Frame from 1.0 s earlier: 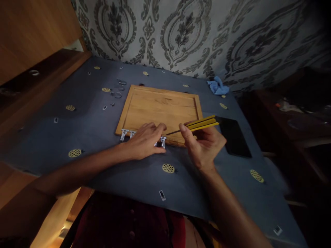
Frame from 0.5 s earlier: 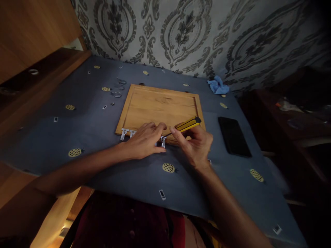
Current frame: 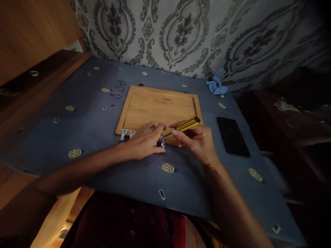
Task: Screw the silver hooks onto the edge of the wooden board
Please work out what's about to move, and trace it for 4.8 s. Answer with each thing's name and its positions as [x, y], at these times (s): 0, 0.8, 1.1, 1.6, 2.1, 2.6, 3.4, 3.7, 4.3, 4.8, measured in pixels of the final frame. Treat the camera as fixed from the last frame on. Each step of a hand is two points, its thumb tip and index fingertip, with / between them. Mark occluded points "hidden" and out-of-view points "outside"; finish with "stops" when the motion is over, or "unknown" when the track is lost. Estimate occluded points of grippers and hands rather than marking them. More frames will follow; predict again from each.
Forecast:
yellow and black screwdriver: [183, 127] [193, 126] [188, 127] [185, 127] [184, 127] [183, 127] [186, 126] [184, 127] stops
right hand: [170, 131]/[169, 130] [179, 124]/[178, 127] [173, 124]/[176, 130] [170, 127]/[172, 130] [169, 131]/[171, 130] [168, 127]/[175, 136] [172, 126]/[177, 133] [170, 127]/[176, 134] [168, 127]/[179, 138] [168, 126]/[180, 139]

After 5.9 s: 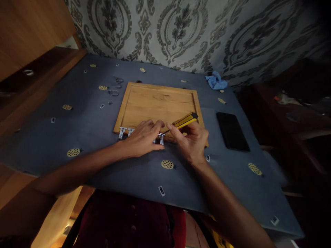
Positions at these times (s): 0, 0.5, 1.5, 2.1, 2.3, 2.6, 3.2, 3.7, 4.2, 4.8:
yellow and black screwdriver: [182, 123] [183, 119] [184, 123] [185, 121] [185, 121] [183, 123] [180, 124] [184, 121] [189, 124] [187, 125]
right hand: [167, 122]/[173, 129] [171, 123]/[170, 123] [168, 125]/[172, 124] [171, 122]/[172, 126] [171, 122]/[171, 125] [169, 126]/[169, 128] [166, 124]/[175, 134] [168, 123]/[173, 127] [177, 125]/[176, 125] [174, 126]/[176, 128]

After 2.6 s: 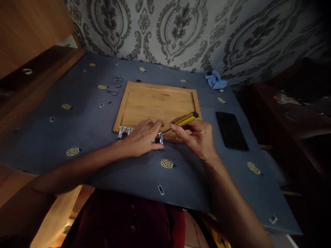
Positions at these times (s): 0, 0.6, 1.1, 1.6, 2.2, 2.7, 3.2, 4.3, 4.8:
yellow and black screwdriver: [182, 122] [179, 123] [183, 120] [188, 123] [187, 124] [187, 126] stops
right hand: [168, 125]/[169, 127] [165, 123]/[174, 133] [167, 122]/[172, 126] [176, 124]/[176, 125] [173, 125]/[175, 127] [172, 127]/[174, 129] [173, 128]/[174, 130] [168, 129]/[171, 133] [172, 129]/[171, 131]

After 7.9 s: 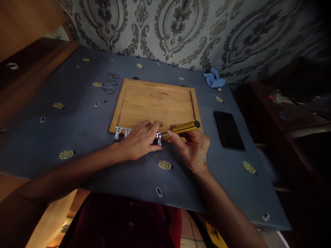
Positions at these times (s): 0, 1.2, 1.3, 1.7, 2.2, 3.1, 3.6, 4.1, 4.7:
yellow and black screwdriver: [182, 128] [191, 127] [188, 127] [184, 128] [183, 129] [180, 129] [190, 128] [183, 127] [183, 129]
right hand: [166, 130]/[168, 130] [176, 127]/[177, 127] [173, 128]/[174, 128] [170, 129]/[172, 128] [168, 130]/[170, 130] [165, 130]/[168, 133] [174, 128]/[177, 128] [168, 129]/[170, 129] [170, 128]/[174, 131]

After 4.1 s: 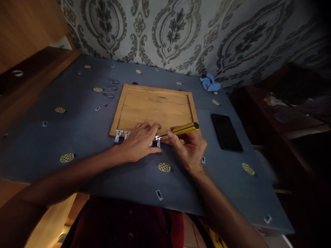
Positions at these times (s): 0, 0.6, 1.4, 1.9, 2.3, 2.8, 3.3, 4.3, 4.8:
right hand: [166, 131]/[169, 132] [168, 131]/[172, 133] [170, 129]/[172, 131] [168, 131]/[170, 133] [166, 133]/[169, 127] [170, 133]/[169, 132] [169, 133]/[168, 134] [169, 133]/[167, 138] [167, 131]/[168, 133]

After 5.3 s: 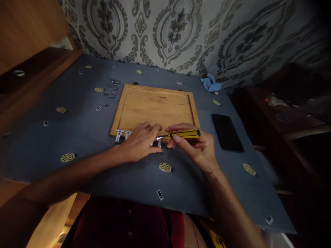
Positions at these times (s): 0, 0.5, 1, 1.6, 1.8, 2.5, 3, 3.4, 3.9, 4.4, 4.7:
yellow and black screwdriver: [183, 134] [187, 130] [185, 132] [189, 130] [187, 131] [183, 133] [183, 131] [180, 134] [183, 132] [185, 127] [183, 127]
right hand: [172, 135]/[169, 130] [177, 128]/[176, 132] [173, 132]/[174, 133] [177, 129]/[180, 131] [174, 130]/[178, 133] [171, 133]/[173, 133] [170, 133]/[172, 135] [167, 132]/[172, 139] [170, 129]/[172, 133] [171, 125]/[173, 126] [172, 130]/[171, 126]

